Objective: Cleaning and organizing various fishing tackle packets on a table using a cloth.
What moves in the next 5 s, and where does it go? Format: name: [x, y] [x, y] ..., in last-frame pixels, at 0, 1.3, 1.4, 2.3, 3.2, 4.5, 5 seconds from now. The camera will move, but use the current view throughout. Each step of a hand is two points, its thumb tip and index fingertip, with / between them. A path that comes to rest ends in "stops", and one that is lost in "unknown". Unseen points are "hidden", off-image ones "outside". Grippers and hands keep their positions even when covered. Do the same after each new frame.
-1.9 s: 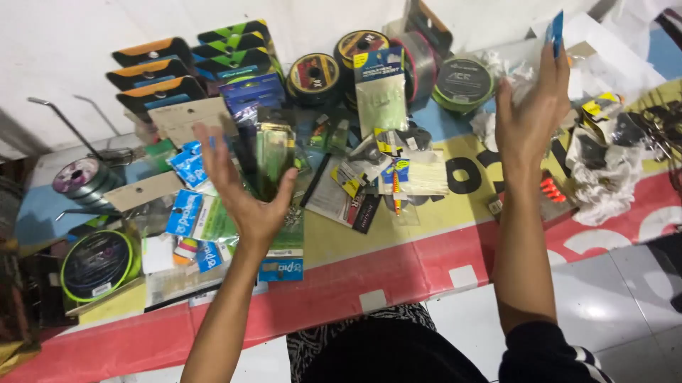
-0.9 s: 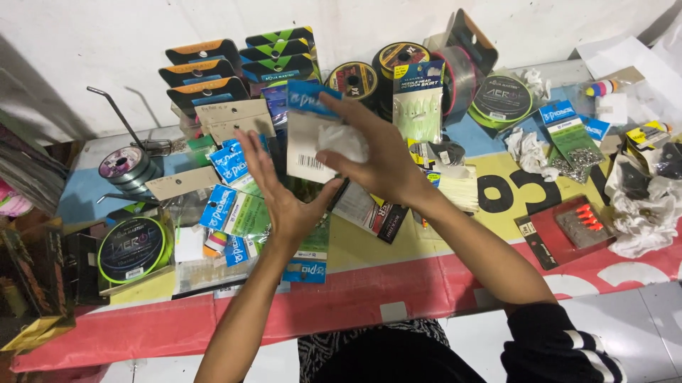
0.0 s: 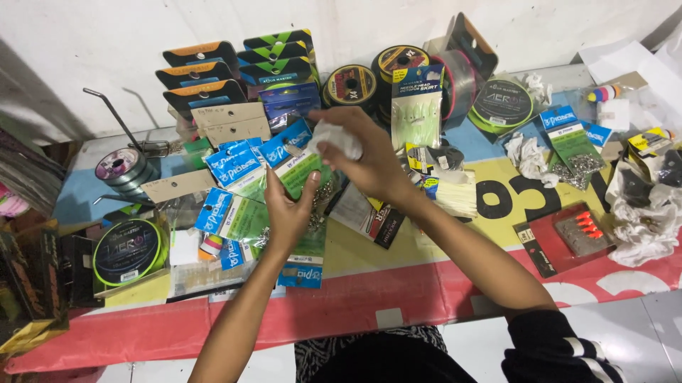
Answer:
crumpled white cloth: [336, 139] [334, 150] [321, 162] [329, 151] [317, 168] [298, 206] [311, 176]
blue and green Pioneer swivel packet: [299, 168] [315, 175] [310, 181] [309, 166] [302, 160] [286, 150] [260, 151]
left hand: [313, 184]/[294, 166] [328, 183]/[310, 152] [327, 187]/[308, 151] [320, 183]/[298, 150] [288, 166]/[284, 147] [276, 157]/[271, 159] [238, 158]/[253, 150]
right hand: [319, 145]/[314, 115] [319, 151]/[315, 137] [303, 161]/[301, 146] [314, 151]/[312, 138] [301, 173]/[294, 162] [297, 201]/[287, 201] [307, 175]/[298, 174]

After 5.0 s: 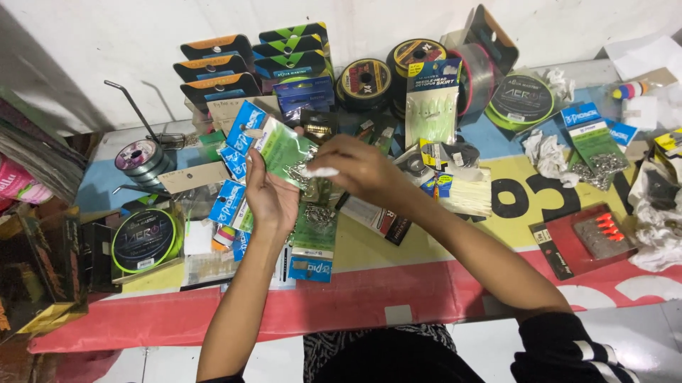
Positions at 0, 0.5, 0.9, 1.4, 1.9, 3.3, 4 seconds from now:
crumpled white cloth: [323, 171] [334, 156] [307, 202] [311, 200] [309, 199] [346, 140] [345, 142]
blue and green Pioneer swivel packet: [273, 145] [269, 148] [273, 158] [281, 157] [267, 150] [323, 154] [330, 160]
left hand: [251, 152]/[266, 144] [244, 144]/[255, 132] [272, 154]/[255, 141] [265, 158]/[308, 132] [247, 161]/[283, 135] [317, 166]/[315, 149] [328, 175]/[315, 146]
right hand: [319, 169]/[310, 169] [323, 153]/[319, 140] [294, 209]/[290, 198] [303, 193]/[297, 194] [298, 201]/[290, 195] [336, 139]/[328, 129] [336, 139]/[327, 132]

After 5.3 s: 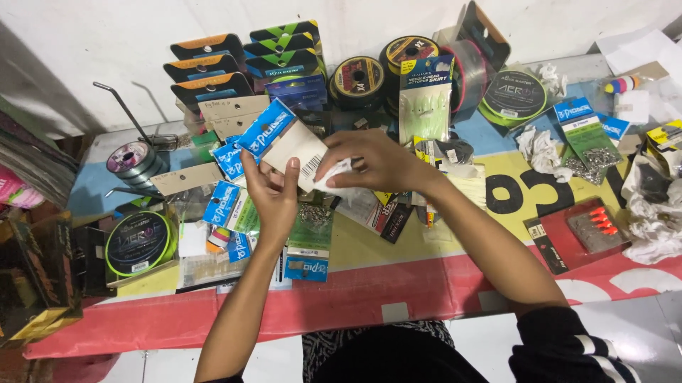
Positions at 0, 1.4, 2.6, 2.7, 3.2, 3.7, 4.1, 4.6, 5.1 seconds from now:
crumpled white cloth: [334, 174] [570, 147] [385, 193] [347, 189] [335, 180] [322, 172] [327, 149] [314, 164] [318, 150]
blue and green Pioneer swivel packet: [286, 146] [415, 161] stops
blue and green Pioneer swivel packet: [585, 135] [575, 130] [341, 181] [311, 183] [307, 150] [276, 141] [256, 133] [265, 122] [267, 125]
left hand: [288, 169]/[255, 150] [318, 167]/[312, 143] [356, 203]/[340, 174] [347, 186]/[327, 196] [319, 168]/[310, 173] [302, 157]/[290, 174] [280, 153]/[271, 144] [287, 156]/[265, 133] [288, 156]/[271, 134]
right hand: [321, 183]/[319, 179] [562, 146]/[569, 139] [377, 189]/[372, 181] [345, 188]/[339, 180] outside [329, 178]/[310, 165] [320, 152]/[312, 145] [312, 161]/[302, 155] [319, 153]/[310, 148]

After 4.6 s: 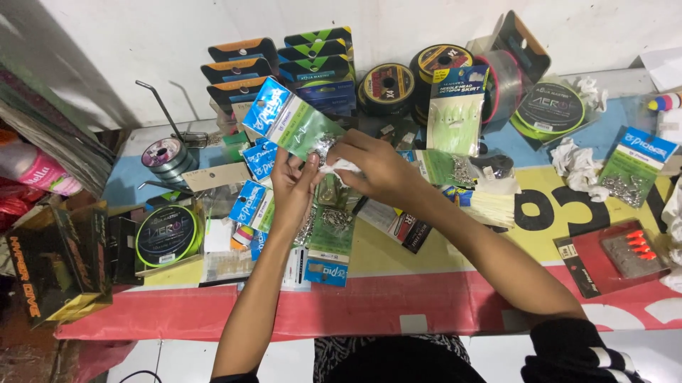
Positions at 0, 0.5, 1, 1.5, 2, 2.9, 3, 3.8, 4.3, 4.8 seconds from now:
crumpled white cloth: [340, 168] [345, 154] [361, 140] [349, 157] [339, 162] [339, 164] [358, 146] [359, 145] [346, 163] [357, 148]
blue and green Pioneer swivel packet: [295, 124] [297, 127] [329, 138] [333, 141] [336, 144] [332, 154] [334, 157] [339, 166] stops
left hand: [311, 158]/[291, 134] [313, 158]/[298, 135] [335, 178]/[324, 152] [334, 181]/[327, 152] [333, 173]/[329, 149] [333, 174]/[316, 144] [334, 175]/[320, 144] [342, 175]/[329, 144] stops
right hand: [338, 165]/[329, 159] [346, 158]/[337, 152] [354, 141]/[345, 135] [342, 162]/[336, 149] [339, 163]/[328, 153] [337, 161]/[325, 156] [345, 145]/[335, 140] [345, 145]/[336, 137] [340, 157]/[327, 152] [342, 147]/[333, 138]

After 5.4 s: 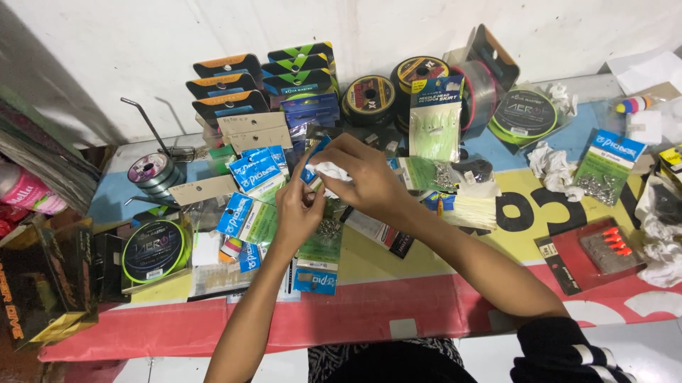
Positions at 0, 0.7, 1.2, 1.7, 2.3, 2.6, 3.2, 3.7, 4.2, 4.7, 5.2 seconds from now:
crumpled white cloth: [331, 172] [333, 169] [322, 183] [338, 161] [345, 150] [349, 152] [331, 169] [343, 158] [332, 167] [320, 178] [335, 158]
blue and green Pioneer swivel packet: [322, 173] [320, 182] [317, 191] [324, 182] [332, 180] [323, 174] [317, 174] [323, 176] [318, 173] stops
left hand: [323, 187]/[310, 153] [325, 188]/[313, 155] [321, 192]/[318, 175] [327, 186]/[320, 169] [326, 185]/[315, 152] [315, 182]/[303, 154] [315, 185]/[299, 156] [319, 184]/[300, 155] [319, 185]/[302, 156] [313, 186]/[302, 156] [312, 185]/[294, 161]
right hand: [320, 167]/[311, 158] [323, 164]/[312, 156] [311, 178]/[299, 172] [324, 161]/[311, 153] [337, 146]/[324, 136] [337, 145]/[327, 137] [323, 168]/[312, 162] [327, 157]/[316, 149] [325, 165]/[315, 157] [318, 176]/[310, 170] [330, 161]/[318, 152]

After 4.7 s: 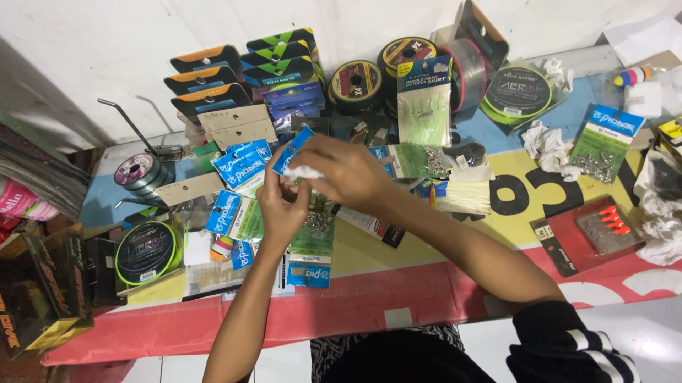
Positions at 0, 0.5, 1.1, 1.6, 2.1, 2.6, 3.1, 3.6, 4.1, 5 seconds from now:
crumpled white cloth: [304, 172] [319, 151] [307, 168] [315, 154] [321, 148] [312, 152] [314, 157] [314, 160] [313, 160] [319, 156]
blue and green Pioneer swivel packet: [304, 166] [304, 167] [304, 163] [306, 154] [312, 156] [308, 152] [309, 147] [305, 144] [315, 150] [307, 144]
left hand: [301, 180]/[287, 150] [301, 179]/[281, 155] [302, 178]/[286, 159] [299, 180]/[285, 158] [308, 179]/[299, 150] [297, 178]/[289, 151] [309, 183]/[282, 145] [308, 177]/[276, 140] [314, 181]/[287, 143] [309, 179]/[279, 141]
right hand: [302, 171]/[293, 165] [313, 154]/[301, 145] [307, 164]/[297, 157] [311, 155]/[298, 150] [315, 149]/[298, 143] [312, 153]/[299, 147] [305, 157]/[293, 152] [304, 154]/[295, 153] [310, 155]/[299, 155] [314, 155]/[305, 153]

